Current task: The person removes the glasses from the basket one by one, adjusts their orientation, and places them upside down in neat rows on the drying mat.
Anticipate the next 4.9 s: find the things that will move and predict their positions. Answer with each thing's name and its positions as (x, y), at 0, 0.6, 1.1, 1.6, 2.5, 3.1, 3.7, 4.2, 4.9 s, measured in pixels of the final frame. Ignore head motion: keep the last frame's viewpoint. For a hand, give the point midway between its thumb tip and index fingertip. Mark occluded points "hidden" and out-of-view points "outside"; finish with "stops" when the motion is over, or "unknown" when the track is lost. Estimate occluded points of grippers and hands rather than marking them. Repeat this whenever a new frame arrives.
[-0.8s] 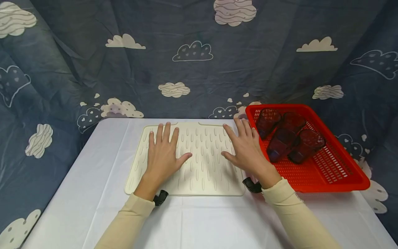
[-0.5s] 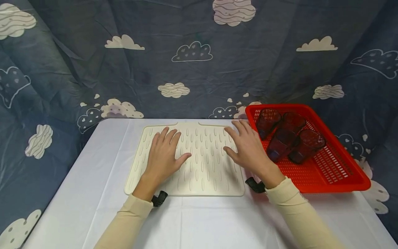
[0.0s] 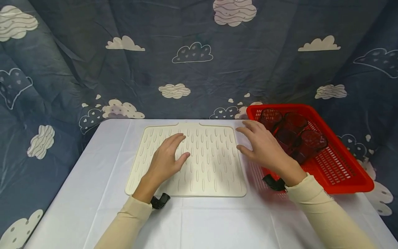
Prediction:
smoky blue drinking glass: (285, 141) (285, 141) (285, 141) (285, 141) (279, 144) (279, 147) (281, 145) (288, 139) (280, 133)
left hand: (193, 145) (202, 147) (214, 144) (231, 144) (247, 152) (251, 153) (251, 152) (247, 148) (240, 143)
right hand: (242, 139) (267, 137) (294, 134) (298, 138) (286, 140) (285, 143) (285, 141) (294, 136) (291, 131)

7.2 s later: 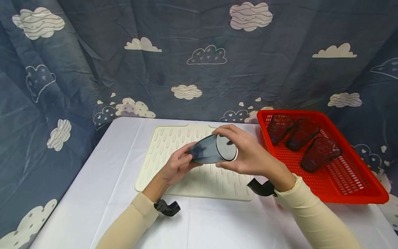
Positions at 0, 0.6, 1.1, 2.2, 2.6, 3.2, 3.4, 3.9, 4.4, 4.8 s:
smoky blue drinking glass: (212, 149) (209, 150) (205, 152) (203, 151) (204, 149) (207, 147) (207, 146) (205, 137) (204, 135) (201, 134)
left hand: (204, 148) (201, 151) (198, 153) (193, 146) (195, 144) (198, 142) (198, 140) (199, 130) (199, 129) (201, 127)
right hand: (220, 150) (216, 150) (216, 149) (218, 152) (220, 150) (222, 150) (222, 150) (220, 143) (217, 142) (221, 141)

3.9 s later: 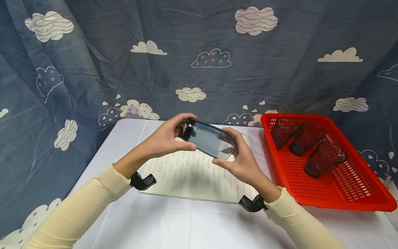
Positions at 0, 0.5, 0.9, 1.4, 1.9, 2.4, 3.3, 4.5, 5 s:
smoky blue drinking glass: (208, 139) (209, 137) (207, 136) (192, 133) (176, 130) (170, 131) stops
left hand: (203, 132) (203, 131) (205, 129) (194, 126) (180, 122) (175, 123) (173, 125) (176, 123) (175, 122)
right hand: (224, 145) (221, 144) (224, 143) (237, 141) (241, 144) (241, 146) (265, 159) (270, 158) (270, 159)

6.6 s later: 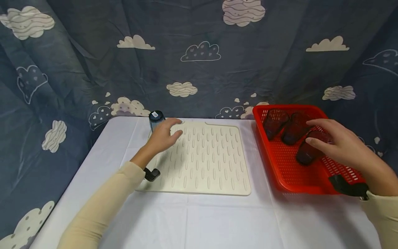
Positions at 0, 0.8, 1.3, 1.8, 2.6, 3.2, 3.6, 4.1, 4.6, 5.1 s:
smoky blue drinking glass: (314, 147) (314, 147) (314, 147) (314, 147) (313, 148) (312, 149) (313, 150) (320, 138) (320, 135) (312, 133)
left hand: (188, 127) (236, 142) (251, 145) (256, 149) (259, 154) (262, 158) (264, 158) (261, 154) (252, 153) (247, 149)
right hand: (308, 133) (323, 133) (320, 135) (320, 136) (320, 141) (320, 142) (318, 143) (329, 131) (328, 129) (319, 127)

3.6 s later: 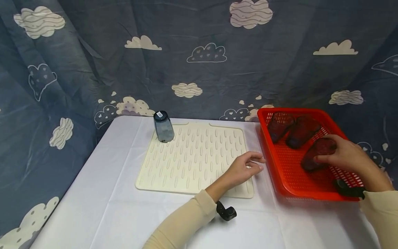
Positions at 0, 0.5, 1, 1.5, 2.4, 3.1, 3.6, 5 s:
smoky blue drinking glass: (319, 154) (326, 143) (327, 139) (318, 136) (286, 136) (270, 138) (259, 140) (217, 160)
left hand: (268, 161) (266, 156) (257, 155) (251, 152) (228, 153) (213, 153) (213, 153) (206, 156)
right hand: (324, 147) (335, 136) (334, 133) (326, 131) (291, 130) (276, 134) (267, 135) (221, 157)

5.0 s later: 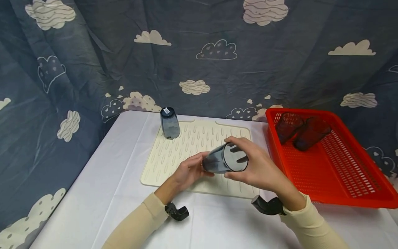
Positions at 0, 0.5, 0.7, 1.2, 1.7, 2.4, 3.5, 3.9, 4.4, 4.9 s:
smoky blue drinking glass: (225, 159) (221, 161) (221, 161) (220, 158) (212, 155) (218, 146) (222, 121) (221, 123) (215, 128) (206, 119)
left hand: (214, 155) (213, 157) (213, 159) (211, 155) (204, 151) (209, 141) (221, 112) (224, 115) (221, 120) (214, 113)
right hand: (230, 157) (225, 159) (225, 159) (229, 157) (231, 157) (237, 149) (235, 132) (235, 133) (231, 139) (240, 143)

